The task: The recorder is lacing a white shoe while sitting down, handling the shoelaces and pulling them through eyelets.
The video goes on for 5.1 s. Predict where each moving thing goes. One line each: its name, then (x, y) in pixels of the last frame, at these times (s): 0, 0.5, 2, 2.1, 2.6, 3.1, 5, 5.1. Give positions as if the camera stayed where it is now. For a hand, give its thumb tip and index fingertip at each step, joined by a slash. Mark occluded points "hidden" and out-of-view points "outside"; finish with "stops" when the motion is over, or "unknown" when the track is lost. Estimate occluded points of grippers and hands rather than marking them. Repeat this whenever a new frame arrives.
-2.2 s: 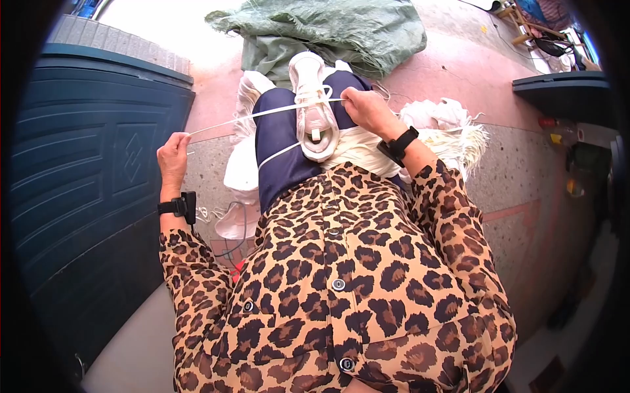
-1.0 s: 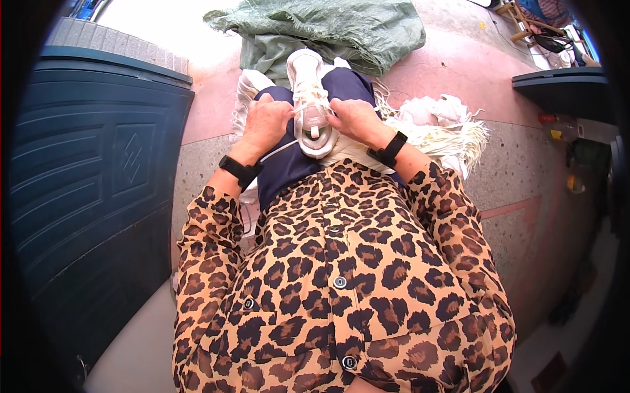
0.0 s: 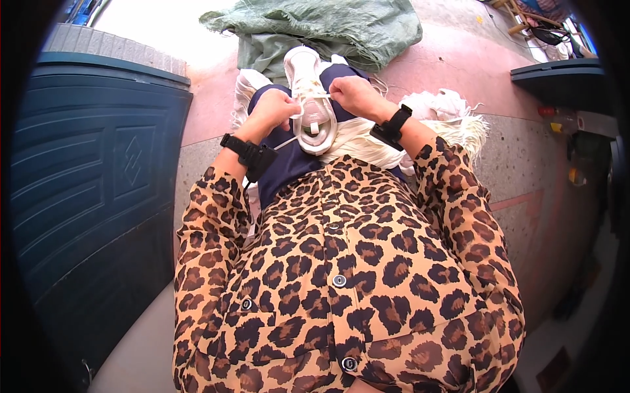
white shoelace: (310, 96) (312, 93) (313, 91) (313, 90) (322, 93) (325, 90) (311, 96) (311, 95)
left hand: (299, 107)/(295, 113) (297, 98)/(297, 92) (301, 88)/(300, 88) (301, 90)/(299, 91) (287, 113)/(286, 103) (271, 107)/(279, 97) (290, 106)/(287, 109) (290, 104)/(290, 107)
right hand: (334, 94)/(335, 95) (335, 90)/(334, 90) (335, 96)/(338, 98) (343, 90)/(340, 89) (397, 93)/(395, 90) (495, 84)/(498, 74) (333, 100)/(340, 98) (334, 101)/(341, 101)

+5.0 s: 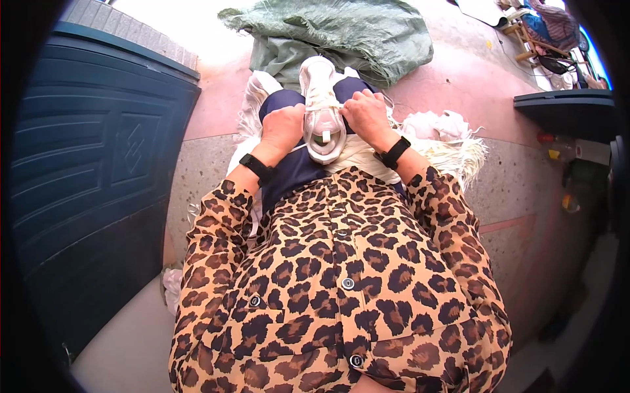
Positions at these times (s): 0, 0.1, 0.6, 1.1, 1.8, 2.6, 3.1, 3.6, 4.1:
white shoelace: (322, 106) (322, 105) (323, 103) (319, 105) (356, 104) (356, 97) (345, 108) (317, 107) (320, 105)
left hand: (301, 114)/(298, 116) (302, 112)/(300, 114) (311, 115)/(303, 111) (293, 100)/(293, 96) (346, 99)/(356, 77) (345, 100)/(346, 94) (298, 108)/(299, 97) (296, 114)/(297, 105) (295, 109)/(294, 108)
right hand: (343, 112)/(350, 111) (343, 113)/(350, 113) (342, 117)/(350, 115) (340, 116)/(341, 116) (336, 142)/(329, 139) (407, 52)/(417, 41) (499, 46)/(493, 31) (326, 120)/(320, 126) (318, 121)/(319, 121)

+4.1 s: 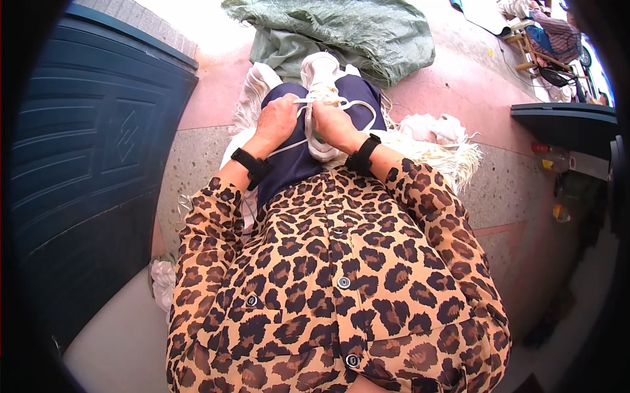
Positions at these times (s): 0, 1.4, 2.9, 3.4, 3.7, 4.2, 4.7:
white and pink shoe upper: (320, 103) (364, 112) (325, 103) stops
left hand: (295, 102)/(294, 102) (203, 52)/(214, 51) (296, 111)/(294, 113) (305, 114)/(298, 117) (304, 118)/(296, 118) (319, 123)/(318, 121) (330, 118)/(334, 121)
right hand: (317, 117)/(318, 116) (455, 33)/(450, 34) (345, 111)/(347, 117) (336, 118)/(342, 122) (337, 117)/(343, 120) (343, 113)/(346, 115) (342, 117)/(343, 120)

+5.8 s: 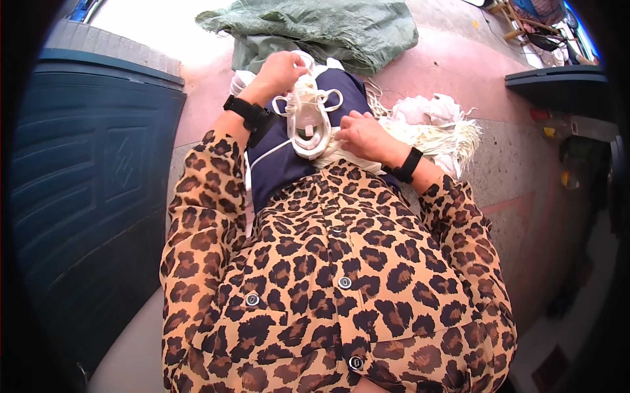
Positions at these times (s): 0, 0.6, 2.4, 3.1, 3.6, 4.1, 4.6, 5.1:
white and pink shoe upper: (306, 110) (270, 129) (270, 129) (270, 129) hidden hidden hidden hidden
white and pink shoe upper: (238, 167) (243, 171) (204, 153) (260, 92) (303, 89) (306, 84) (309, 90) (314, 85)
left hand: (304, 68)/(301, 67) (235, 172)/(223, 172) (142, 278)/(142, 275) (241, 159)/(245, 163) (287, 136)/(288, 110) (288, 111)/(287, 98) (290, 132)/(291, 117) (305, 129)/(316, 113)
right hand: (344, 146)/(343, 144) (339, 113)/(331, 107) (255, 94)/(257, 101) (310, 60)/(304, 66) (335, 66)/(333, 71) (318, 119)/(320, 120) (319, 102)/(317, 106) (340, 98)/(331, 108)

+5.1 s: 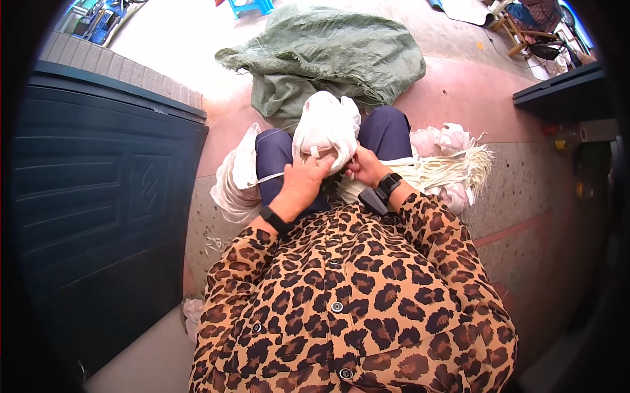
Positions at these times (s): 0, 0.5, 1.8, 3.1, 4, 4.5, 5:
white shoelace: hidden hidden (368, 128) (369, 128) (366, 127) (362, 125) (296, 119)
left hand: (319, 173)/(329, 158) (328, 183)/(331, 173) (306, 122)/(303, 122) (322, 125)/(315, 125) (319, 127)/(313, 123) (315, 123)/(311, 123) (193, 127)/(190, 127)
right hand: (352, 140)/(344, 150) (346, 138)/(353, 134) (374, 96)/(368, 88) (333, 121)/(334, 121) (332, 119)/(329, 117) (327, 117)/(323, 108) (358, 136)/(352, 122)

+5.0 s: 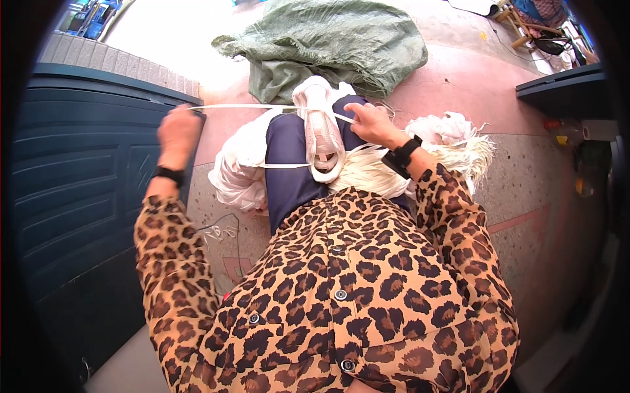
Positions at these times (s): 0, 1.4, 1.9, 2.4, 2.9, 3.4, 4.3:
white shoelace: (290, 107) (317, 111) (315, 110) (317, 110) (318, 112) (319, 112) (331, 103)
left hand: (185, 118)/(183, 118) (302, 120)/(303, 125) (300, 115)/(298, 117) (309, 115)/(299, 117) (306, 125)/(301, 121) (303, 123)/(305, 117) (323, 120)/(320, 117)
right hand: (355, 123)/(349, 109) (336, 111)/(338, 114) (332, 111)/(333, 114) (327, 120)/(338, 115) (336, 118)/(332, 115) stops

